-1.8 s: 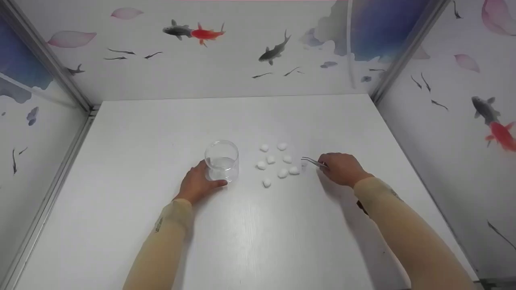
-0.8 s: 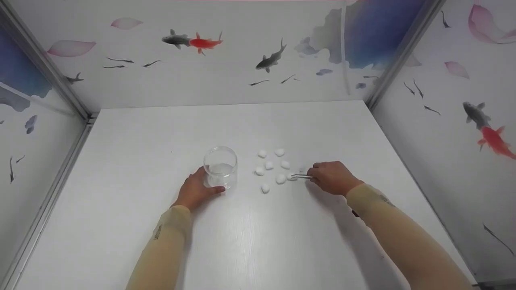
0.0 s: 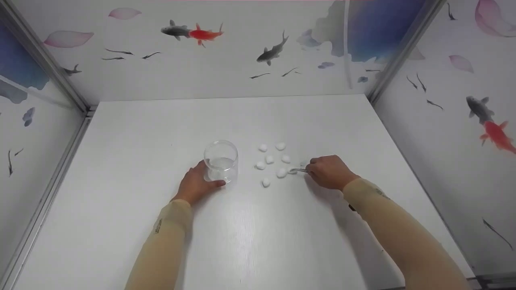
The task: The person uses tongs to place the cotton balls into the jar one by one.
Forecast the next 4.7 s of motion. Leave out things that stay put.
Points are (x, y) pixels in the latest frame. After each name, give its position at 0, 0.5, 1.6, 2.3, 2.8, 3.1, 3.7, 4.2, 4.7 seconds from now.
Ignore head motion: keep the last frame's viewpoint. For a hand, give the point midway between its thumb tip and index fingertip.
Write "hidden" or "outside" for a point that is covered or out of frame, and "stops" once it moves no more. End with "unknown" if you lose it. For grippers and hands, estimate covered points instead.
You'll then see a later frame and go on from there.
metal tweezers: (302, 170) (299, 159) (244, 154) (297, 160) (294, 171) (295, 173) (293, 173) (296, 161) (261, 144)
white cotton ball: (293, 171) (288, 159) hidden hidden hidden hidden hidden hidden hidden
white cotton ball: (281, 173) (281, 173) (281, 173) (281, 173) (281, 173) (281, 173) (281, 173) (284, 160) (248, 143)
right hand: (312, 173) (310, 162) (255, 156) (307, 165) (305, 174) (304, 176) (304, 176) (307, 165) (274, 147)

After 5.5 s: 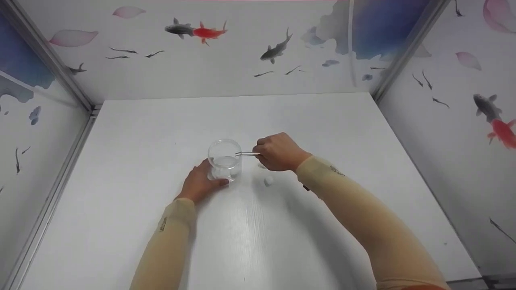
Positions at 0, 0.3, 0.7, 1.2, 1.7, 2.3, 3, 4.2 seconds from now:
metal tweezers: (249, 153) (264, 150) (288, 165) (289, 175) (286, 177) (281, 179) (283, 175) (246, 145)
white cotton ball: (269, 180) (269, 180) (269, 180) (269, 180) (269, 180) (269, 180) (273, 178) (234, 146)
right hand: (262, 156) (276, 154) (299, 168) (302, 179) (299, 180) (293, 181) (295, 179) (258, 147)

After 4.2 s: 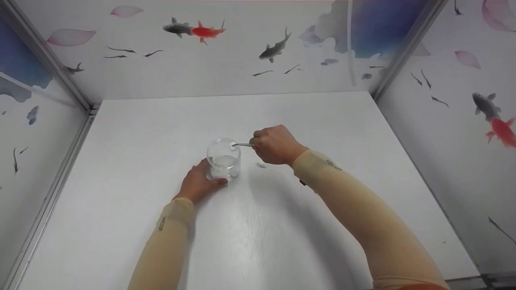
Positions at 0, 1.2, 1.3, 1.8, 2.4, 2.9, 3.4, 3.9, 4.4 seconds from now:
metal tweezers: (245, 144) (289, 149) (294, 151) (304, 154) (302, 154) stops
right hand: (257, 147) (299, 152) (304, 154) (314, 158) (312, 158) (310, 159) stops

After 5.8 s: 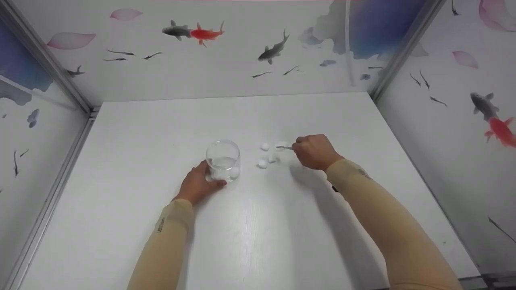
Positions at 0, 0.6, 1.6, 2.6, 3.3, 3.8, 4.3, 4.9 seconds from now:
metal tweezers: (288, 147) (244, 146) (274, 150) (283, 158) (281, 156) (285, 150) (259, 139) (244, 151)
white cotton ball: (278, 147) (233, 147) hidden hidden hidden hidden hidden hidden
white cotton ball: (271, 159) (271, 159) (271, 159) (271, 159) (272, 157) (275, 150) (247, 139) hidden
right hand: (298, 150) (258, 147) (286, 153) (293, 161) (293, 160) (296, 153) (271, 142) (256, 152)

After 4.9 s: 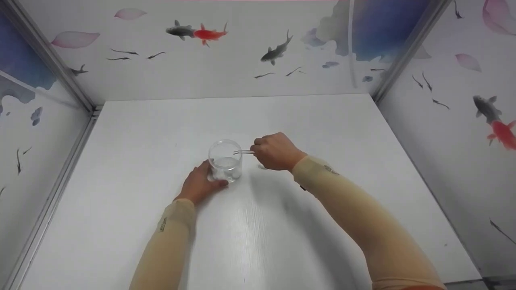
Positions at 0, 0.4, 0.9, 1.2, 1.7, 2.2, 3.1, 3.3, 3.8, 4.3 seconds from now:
metal tweezers: (247, 151) (266, 146) (282, 160) (279, 162) (276, 164) (274, 165) (281, 156) (280, 154) (267, 143) (248, 149)
white cotton ball: (263, 165) (263, 165) (263, 165) (263, 165) (263, 165) (264, 164) (269, 155) (269, 154) (256, 142) (236, 149)
right hand: (259, 153) (278, 150) (293, 163) (289, 165) (287, 166) (287, 167) (292, 159) (291, 157) (280, 145) (260, 150)

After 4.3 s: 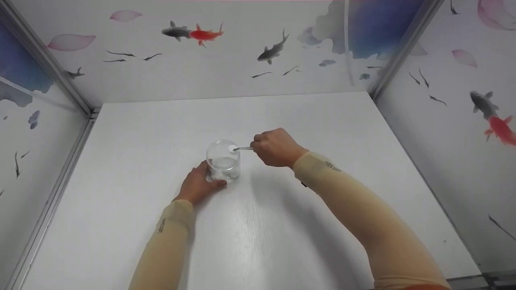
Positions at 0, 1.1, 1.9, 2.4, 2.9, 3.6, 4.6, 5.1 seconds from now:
metal tweezers: (246, 148) (268, 146) (297, 145) (294, 144) (292, 145) (290, 146) (285, 144) (253, 146)
white cotton ball: (282, 144) (282, 144) (282, 144) (282, 144) (282, 144) (283, 145) (275, 141) (242, 144)
right hand: (258, 149) (280, 149) (307, 149) (304, 148) (302, 148) (303, 149) (296, 147) (265, 147)

